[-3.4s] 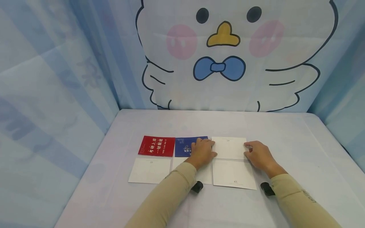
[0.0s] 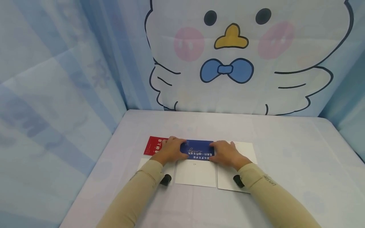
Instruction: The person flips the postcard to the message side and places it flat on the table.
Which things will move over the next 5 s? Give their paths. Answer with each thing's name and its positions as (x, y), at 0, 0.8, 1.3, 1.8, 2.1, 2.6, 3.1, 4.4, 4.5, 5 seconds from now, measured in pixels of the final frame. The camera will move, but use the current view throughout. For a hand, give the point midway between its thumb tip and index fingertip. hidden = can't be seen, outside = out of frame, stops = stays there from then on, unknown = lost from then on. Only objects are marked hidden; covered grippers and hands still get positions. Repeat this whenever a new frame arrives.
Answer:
blue postcard with white back: (198, 150) (197, 150) (197, 150) (197, 148) (197, 147) (197, 145) (197, 140) (198, 148) stops
left hand: (188, 149) (189, 150) (189, 151) (189, 150) (186, 146) (184, 134) (182, 131) (185, 144) stops
right hand: (211, 151) (211, 153) (211, 153) (213, 149) (214, 146) (217, 138) (219, 135) (215, 146) (215, 146) (213, 149)

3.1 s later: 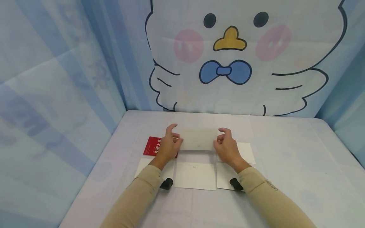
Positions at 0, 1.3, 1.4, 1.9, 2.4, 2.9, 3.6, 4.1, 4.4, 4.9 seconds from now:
blue postcard with white back: (197, 139) (198, 147) (199, 148) stops
left hand: (182, 131) (185, 144) (185, 145) (185, 147) (185, 147) (185, 149) (186, 150) (186, 150) (186, 150) (165, 149)
right hand: (218, 135) (214, 146) (214, 146) (212, 149) (212, 150) (212, 150) (212, 149) (212, 149) (210, 148) (194, 148)

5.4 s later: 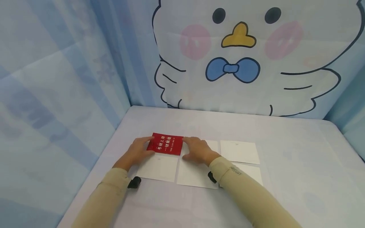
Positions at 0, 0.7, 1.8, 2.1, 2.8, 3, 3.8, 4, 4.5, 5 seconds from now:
left hand: (156, 145) (155, 146) (154, 141) (151, 142) (147, 133) (147, 135) (153, 140) (153, 142) (154, 143) (155, 144)
right hand: (184, 148) (177, 149) (180, 145) (181, 144) (182, 134) (182, 137) (179, 142) (179, 144) stops

